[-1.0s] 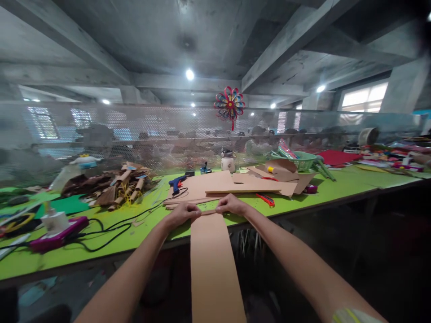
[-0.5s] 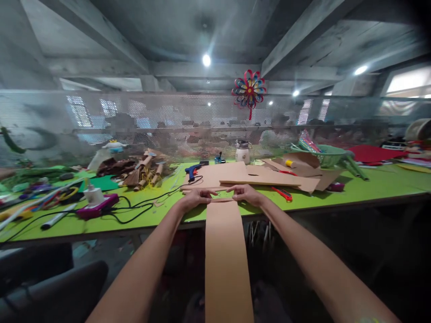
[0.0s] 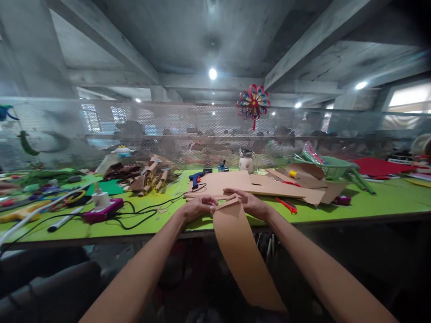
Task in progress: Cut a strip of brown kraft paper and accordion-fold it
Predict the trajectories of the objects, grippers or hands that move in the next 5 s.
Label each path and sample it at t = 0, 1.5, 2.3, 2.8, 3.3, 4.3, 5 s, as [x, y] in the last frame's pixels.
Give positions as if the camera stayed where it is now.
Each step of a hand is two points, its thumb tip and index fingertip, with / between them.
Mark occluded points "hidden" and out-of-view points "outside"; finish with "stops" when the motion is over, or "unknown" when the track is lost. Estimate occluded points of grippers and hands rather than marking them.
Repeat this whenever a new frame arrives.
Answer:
long brown kraft paper strip: [240, 253] [245, 271] [235, 272] stops
left hand: [215, 208]/[217, 204] [226, 207]/[225, 211] [226, 207]/[224, 211] [224, 207]/[226, 208] [221, 207]/[222, 209] [221, 211]/[222, 212] [216, 210]/[215, 213]
right hand: [234, 206]/[225, 190] [229, 206]/[228, 209] [229, 207]/[228, 209] [232, 209]/[232, 209] [232, 208]/[233, 209] stops

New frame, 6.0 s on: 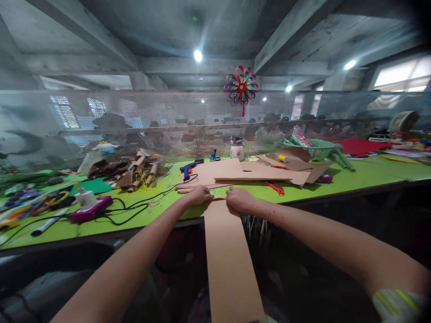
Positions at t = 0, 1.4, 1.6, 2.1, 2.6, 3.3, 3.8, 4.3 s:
long brown kraft paper strip: [229, 257] [230, 251] [228, 250] [224, 253] [227, 250] [226, 244] [222, 231] [219, 232]
left hand: [215, 196]/[209, 200] [213, 197]/[207, 204] [219, 197]/[211, 202] [217, 198]/[210, 203] [215, 197]/[215, 200] [213, 189]/[205, 196] [213, 190]/[215, 195] [215, 184]/[216, 190]
right hand: [230, 201]/[232, 203] [218, 196]/[225, 200] [218, 195]/[222, 200] [219, 195]/[224, 199] [220, 193]/[225, 197] [224, 183]/[232, 191] [221, 195]/[214, 189] [223, 186]/[221, 188]

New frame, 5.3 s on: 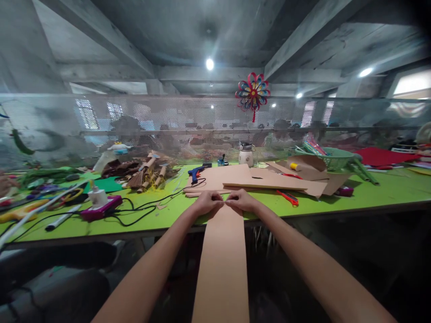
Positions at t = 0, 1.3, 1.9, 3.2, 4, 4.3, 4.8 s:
long brown kraft paper strip: [224, 258] [230, 267] [230, 267] [231, 269] [231, 270] stops
left hand: [223, 203]/[222, 204] [225, 206]/[223, 208] [224, 207]/[223, 207] [223, 207]/[224, 207] [215, 207]/[217, 210] [217, 209]/[216, 211] [214, 212]/[214, 216]
right hand: [227, 204]/[228, 206] [226, 207]/[228, 207] [228, 207]/[229, 208] [234, 207]/[235, 208] [235, 209]/[237, 209] [234, 211]/[236, 209] [234, 213]/[236, 212]

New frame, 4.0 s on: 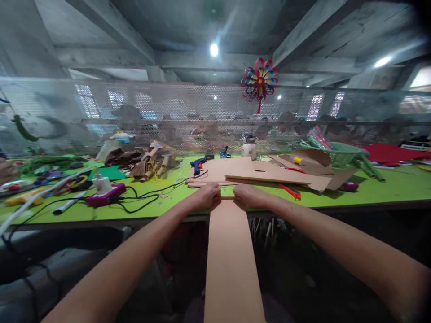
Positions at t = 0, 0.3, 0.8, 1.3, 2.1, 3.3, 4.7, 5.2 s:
long brown kraft paper strip: [231, 257] [231, 257] [232, 259] [235, 257] [230, 252] [237, 251] [242, 245] [241, 242]
left hand: [217, 197]/[218, 201] [218, 199]/[217, 202] [216, 203]/[215, 207] [228, 199]/[221, 200] [224, 200]/[223, 200] [224, 195]/[218, 200] [220, 192]/[217, 195] [222, 194]/[227, 194]
right hand: [237, 200]/[238, 200] [235, 202]/[237, 201] [235, 204]/[237, 203] [240, 206]/[242, 208] [227, 199]/[228, 201] [233, 193]/[237, 195] [236, 184]/[236, 189] [235, 197]/[224, 185]

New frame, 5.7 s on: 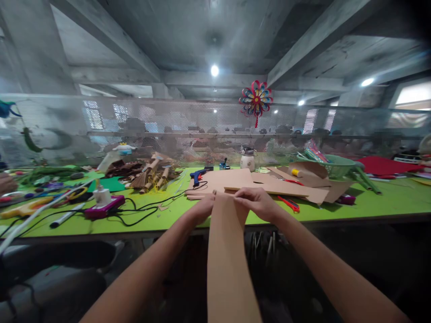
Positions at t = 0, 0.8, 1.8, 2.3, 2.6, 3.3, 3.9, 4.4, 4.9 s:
long brown kraft paper strip: [227, 254] [237, 267] [235, 274] [235, 276] [235, 277] [236, 276] [242, 271] [238, 255] [235, 269]
left hand: [231, 203]/[233, 206] [222, 210]/[221, 215] [219, 213]/[218, 215] [217, 215]/[217, 216] [217, 217]/[217, 218] [220, 211]/[217, 214] [223, 208]/[218, 212] [225, 210]/[223, 212] [227, 212]/[224, 215]
right hand: [236, 202]/[233, 204] [231, 209]/[232, 213] [235, 211]/[235, 215] [233, 216]/[234, 215] [235, 218]/[236, 219] [236, 218]/[237, 219] [237, 208]/[235, 209] [233, 208]/[234, 212] [230, 212]/[230, 216]

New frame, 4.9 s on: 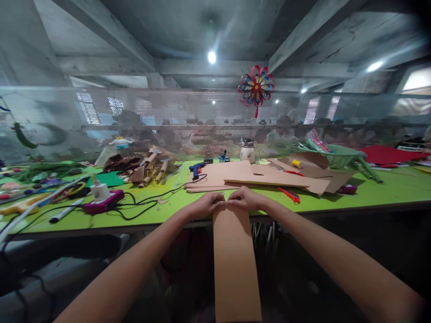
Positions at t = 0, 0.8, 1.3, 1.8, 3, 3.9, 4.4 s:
long brown kraft paper strip: [235, 258] [236, 256] [228, 257] [225, 245] [230, 263] [233, 262] [232, 266]
left hand: [227, 204]/[223, 207] [220, 203]/[222, 207] [231, 211]/[238, 209] [236, 201]/[240, 200] [221, 203]/[223, 206] [224, 204]/[225, 207] [225, 205]/[225, 208]
right hand: [229, 204]/[230, 208] [241, 196]/[233, 195] [252, 208]/[232, 196] [244, 195]/[241, 197] [230, 205]/[229, 205] [229, 207]/[230, 206] [236, 205]/[235, 208]

